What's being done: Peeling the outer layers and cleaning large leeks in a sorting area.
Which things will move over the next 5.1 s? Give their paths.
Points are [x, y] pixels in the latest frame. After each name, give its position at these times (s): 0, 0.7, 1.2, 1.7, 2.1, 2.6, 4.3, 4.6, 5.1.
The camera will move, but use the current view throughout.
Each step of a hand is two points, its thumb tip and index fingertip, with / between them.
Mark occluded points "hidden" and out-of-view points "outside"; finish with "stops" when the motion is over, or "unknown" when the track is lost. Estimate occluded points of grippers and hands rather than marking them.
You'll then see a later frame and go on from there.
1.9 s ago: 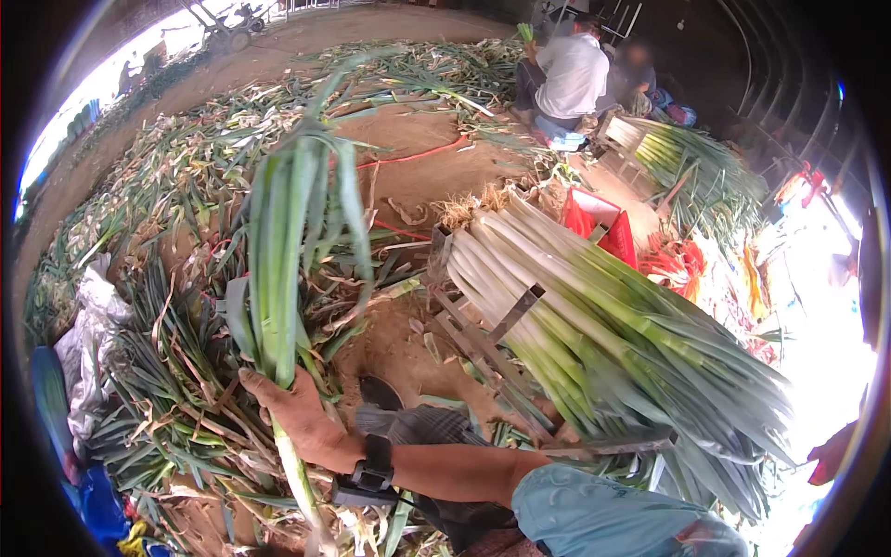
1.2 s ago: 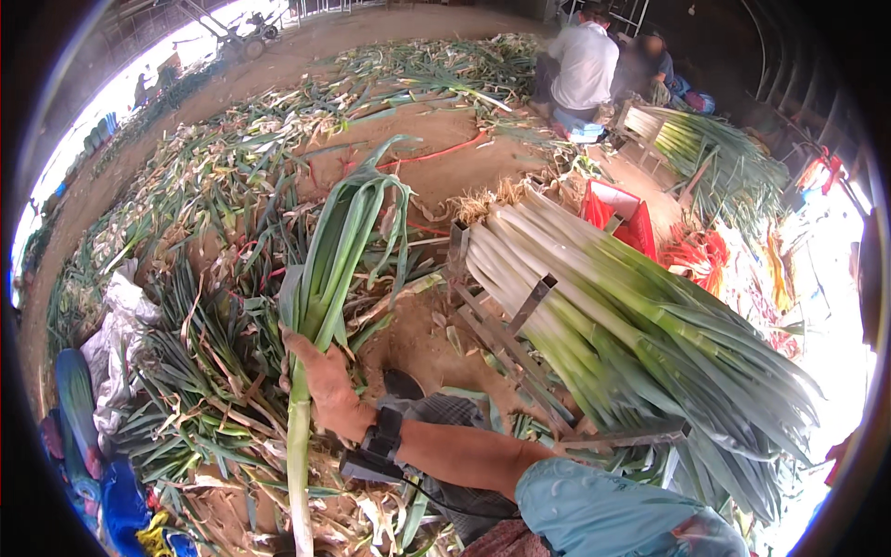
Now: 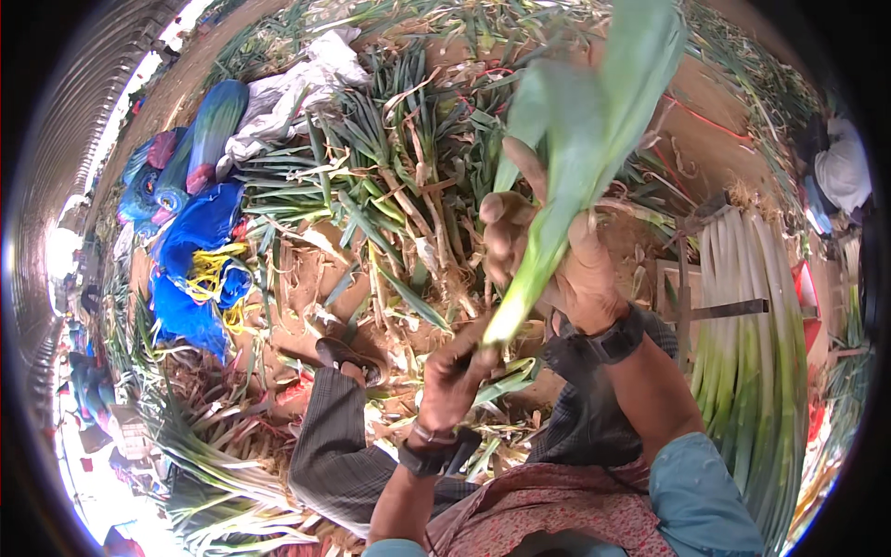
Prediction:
large leek with long white stalk: [536, 272] [562, 247] [553, 229] [554, 236] [478, 282] [525, 226] outside [587, 534] [521, 503]
left hand: [494, 351]/[494, 319] [246, 476]/[246, 465] [341, 433]/[316, 401] [466, 436]/[482, 396] [457, 523]/[434, 476] [411, 510]/[403, 496] outside outside/[414, 554] [415, 540]/[406, 525]
right hand: [564, 226]/[488, 176] [615, 143]/[601, 130] [596, 147]/[588, 139] [565, 137]/[547, 131] [469, 199]/[476, 204] [525, 165]/[528, 175] unknown

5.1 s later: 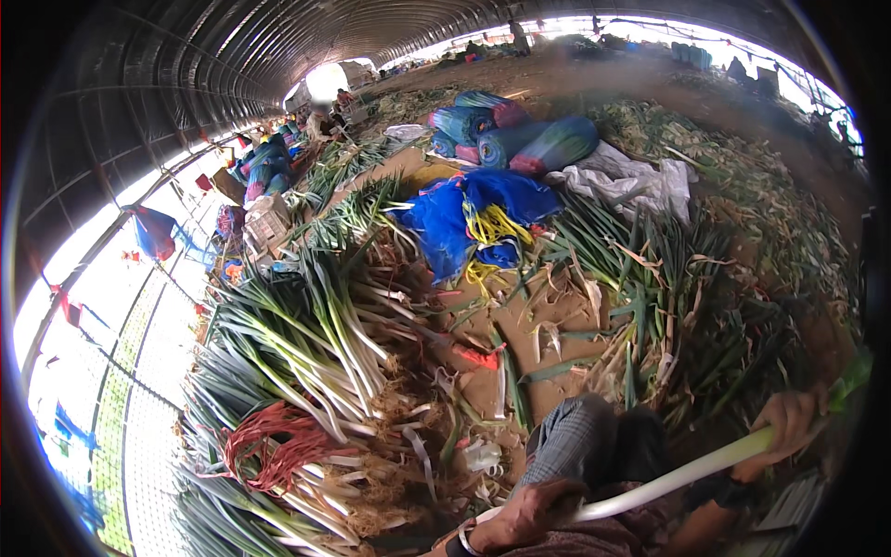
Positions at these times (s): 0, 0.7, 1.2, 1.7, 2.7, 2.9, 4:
large leek with long white stalk: [745, 448] [710, 435] [650, 467] [642, 446] [663, 439] [660, 444] [645, 357]
left hand: [572, 502]/[583, 486] [536, 476]/[550, 427] [604, 484]/[618, 472] [456, 396]/[478, 398] [616, 477]/[611, 425] [629, 447]/[629, 439] [521, 472]/[520, 451]
right hand: [827, 409]/[819, 410] [794, 395]/[786, 394] [729, 421]/[720, 411] [698, 419]/[697, 379] [746, 409]/[754, 365] [737, 423]/[747, 379] unknown

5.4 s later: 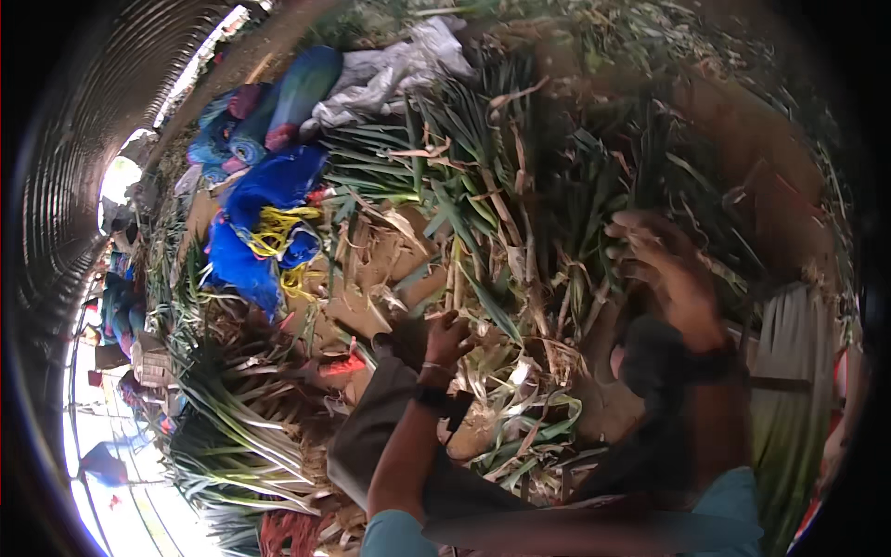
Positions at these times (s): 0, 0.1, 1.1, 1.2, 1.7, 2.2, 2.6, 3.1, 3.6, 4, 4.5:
large leek with dry outer skin: [504, 212] [504, 212] [486, 265] [496, 288] [476, 339] [580, 373] [660, 250] [629, 294] hidden outside [473, 534]
left hand: [463, 326]/[460, 311] [485, 329]/[473, 310] [519, 376]/[520, 365] [525, 373]/[532, 375] [475, 393]/[482, 392] [556, 446]/[550, 425] [551, 391]/[538, 367] [581, 291]/[561, 248] [577, 312]/[566, 271] [572, 289]/[557, 274] [527, 395]/[523, 383]
right hand: [633, 237]/[618, 217] [648, 243]/[631, 225] [617, 265]/[602, 247] [598, 267]/[584, 251] [548, 272]/[535, 263] [581, 207]/[565, 211] [686, 191]/[669, 175] [579, 255]/[560, 242] [587, 276]/[546, 206] [573, 252]/[574, 220] [590, 252]/[576, 220]

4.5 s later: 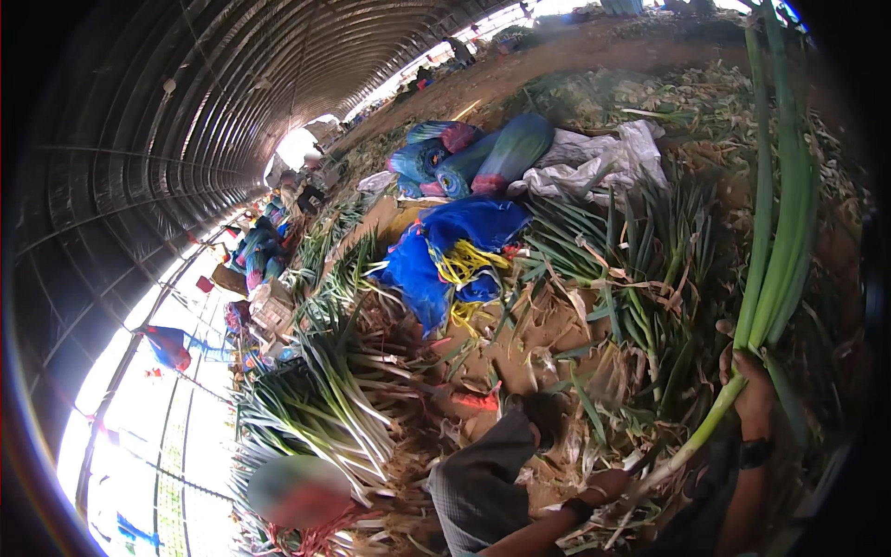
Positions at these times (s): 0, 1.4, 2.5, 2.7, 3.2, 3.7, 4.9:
large leek with dry outer skin: [724, 401] [741, 371] [733, 386] [727, 402] [708, 392] [707, 388] [746, 387]
left hand: [629, 479]/[629, 468] [619, 430]/[617, 410] [708, 429]/[705, 387] [691, 455]/[692, 419] [695, 414]/[696, 390] [702, 401]/[697, 376] [707, 448]/[708, 430]
right hand: [740, 350]/[736, 326] [774, 311]/[770, 311] [762, 328]/[761, 319] [753, 338]/[753, 321] [714, 363]/[719, 344] [715, 359]/[720, 344] [780, 322]/[773, 316]

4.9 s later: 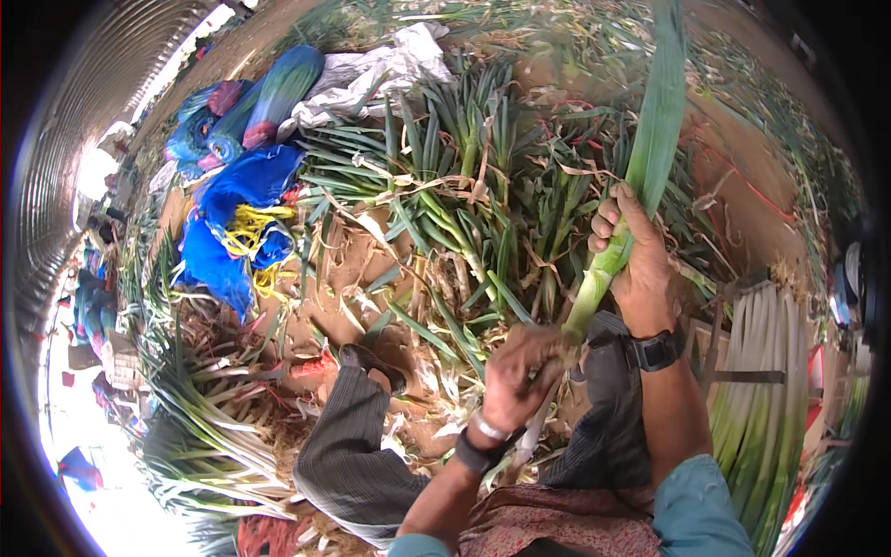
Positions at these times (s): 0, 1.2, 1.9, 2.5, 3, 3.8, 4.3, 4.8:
large leek with dry outer skin: [599, 278] [602, 256] [613, 252] [632, 217] [629, 241] [641, 235] [644, 249] [638, 248]
left hand: [572, 359]/[563, 341] [588, 282]/[575, 263] [469, 476]/[466, 469] [566, 365]/[570, 335] [408, 485]/[438, 474] [521, 384]/[508, 342] [486, 353]/[510, 368] [512, 378]/[514, 363]
right hand: [626, 191]/[613, 185] [617, 196]/[618, 192] [669, 178]/[666, 179] [644, 184]/[630, 166] [640, 178]/[641, 186] [659, 177]/[664, 184] [680, 180]/[669, 180] [675, 179]/[666, 189]

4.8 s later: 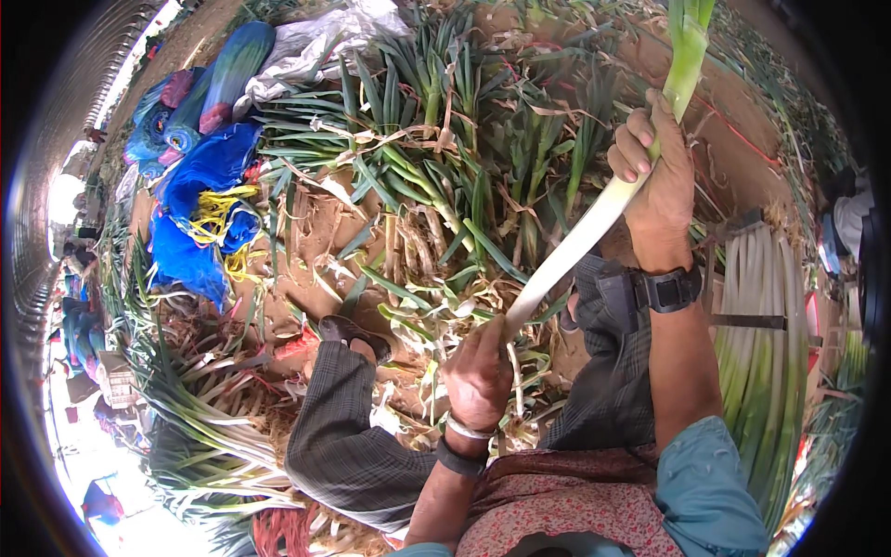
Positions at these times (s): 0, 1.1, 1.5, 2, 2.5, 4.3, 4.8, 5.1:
large leek with dry outer skin: [629, 181] [645, 190] [643, 180] [356, 307] hidden hidden hidden hidden
left hand: [499, 334]/[499, 318] [472, 328]/[478, 323] [420, 375]/[421, 369] [431, 438]/[412, 409] [259, 488]/[242, 486] [464, 198]/[449, 179] [514, 258]/[511, 259] [450, 188]/[433, 188]
right hand: [666, 103]/[657, 114] [698, 114]/[674, 95] [687, 109]/[660, 87] [227, 286]/[222, 199] [493, 149]/[472, 116] [686, 110]/[664, 90] [687, 97]/[674, 111] [678, 84]/[668, 104]

